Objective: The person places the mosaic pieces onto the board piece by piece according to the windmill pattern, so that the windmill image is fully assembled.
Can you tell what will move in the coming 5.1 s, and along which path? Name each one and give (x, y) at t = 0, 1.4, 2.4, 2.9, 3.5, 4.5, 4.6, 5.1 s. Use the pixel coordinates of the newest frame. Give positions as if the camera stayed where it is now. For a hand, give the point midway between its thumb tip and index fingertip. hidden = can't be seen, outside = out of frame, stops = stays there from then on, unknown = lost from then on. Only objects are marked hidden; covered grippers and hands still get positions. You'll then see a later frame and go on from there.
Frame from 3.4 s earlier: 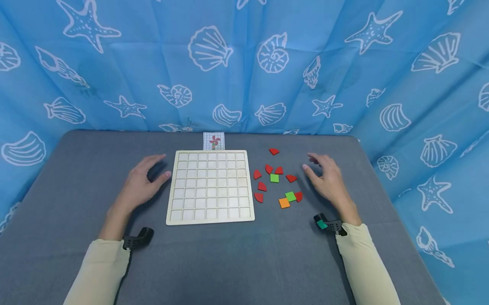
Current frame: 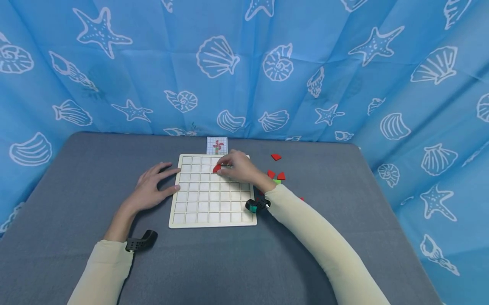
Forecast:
red quarter-circle tile: (261, 203) (261, 203) (261, 203) (261, 203) (261, 203) (262, 203) (262, 202) (258, 193)
right hand: (222, 169) (231, 163) (287, 173) (303, 185) (302, 191) (268, 204) (268, 205) (263, 196)

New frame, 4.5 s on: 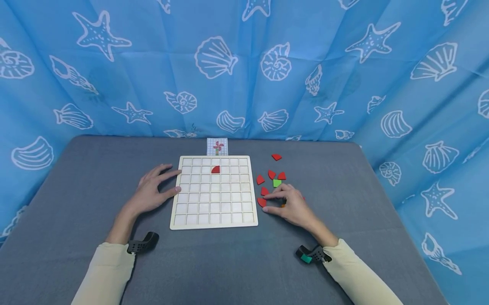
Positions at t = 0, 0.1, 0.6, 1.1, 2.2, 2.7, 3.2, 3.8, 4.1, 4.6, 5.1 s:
red quarter-circle tile: (262, 202) (262, 202) (258, 192) (222, 182) (216, 178) stops
red quarter-circle tile: (282, 176) (282, 176) (282, 176) (282, 176) (282, 176) (282, 176) (282, 176) (282, 176) (283, 174) (255, 172) (228, 177)
right hand: (268, 204) (268, 204) (263, 195) (229, 184) (225, 179) (247, 173) (285, 172) (289, 177) (289, 175) (261, 174) (234, 178)

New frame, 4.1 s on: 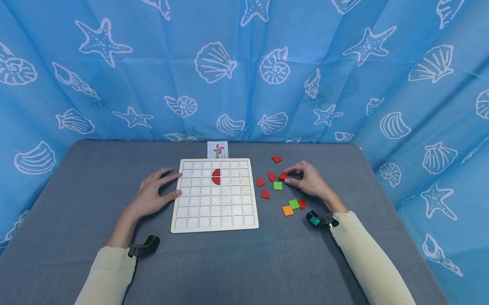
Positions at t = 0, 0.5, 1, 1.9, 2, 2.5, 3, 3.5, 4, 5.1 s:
red quarter-circle tile: (283, 176) (255, 175) (228, 180) stops
right hand: (289, 177) (261, 176) (234, 181) (235, 179) (239, 178) (263, 184) (269, 191) (268, 195) stops

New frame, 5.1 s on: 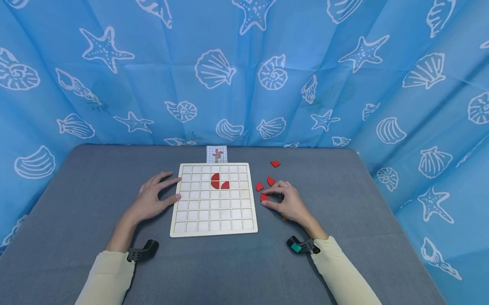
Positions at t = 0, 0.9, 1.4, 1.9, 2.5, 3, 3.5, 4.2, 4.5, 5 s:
red quarter-circle tile: (264, 197) (266, 195) (265, 195) (265, 194) (261, 191) (248, 185) (236, 183) stops
right hand: (267, 199) (269, 196) (268, 196) (267, 195) (263, 192) (250, 187) (239, 185) (236, 186) (240, 183) (261, 174)

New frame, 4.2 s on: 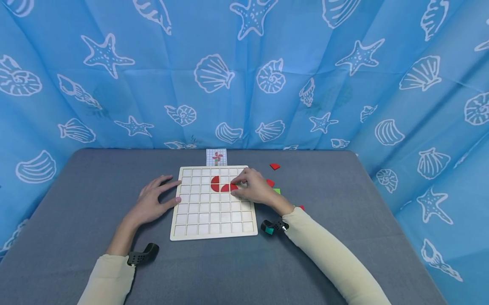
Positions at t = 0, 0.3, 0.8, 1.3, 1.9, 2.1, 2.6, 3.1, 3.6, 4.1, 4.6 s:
red quarter-circle tile: (302, 208) (302, 208) (302, 208) (302, 208) (302, 208) (302, 208) (302, 208) (302, 208) (300, 209) (291, 200) (233, 196)
right hand: (236, 189) (239, 186) (260, 177) (276, 174) (288, 175) (292, 179) (300, 193) (303, 208) (303, 213) (292, 204) (236, 199)

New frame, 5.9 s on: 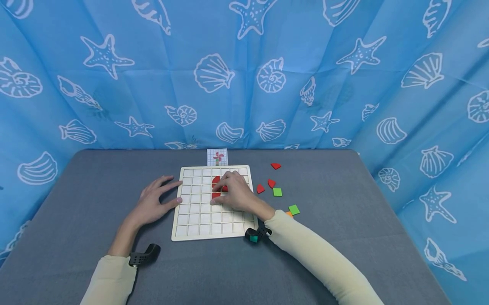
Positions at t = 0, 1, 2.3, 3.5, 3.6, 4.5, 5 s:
red quarter-circle tile: (271, 183) (271, 183) (271, 183) (271, 183) (271, 184) (263, 180) (216, 197)
right hand: (216, 198) (235, 191) (263, 190) (270, 186) (272, 185) (267, 183) (221, 199)

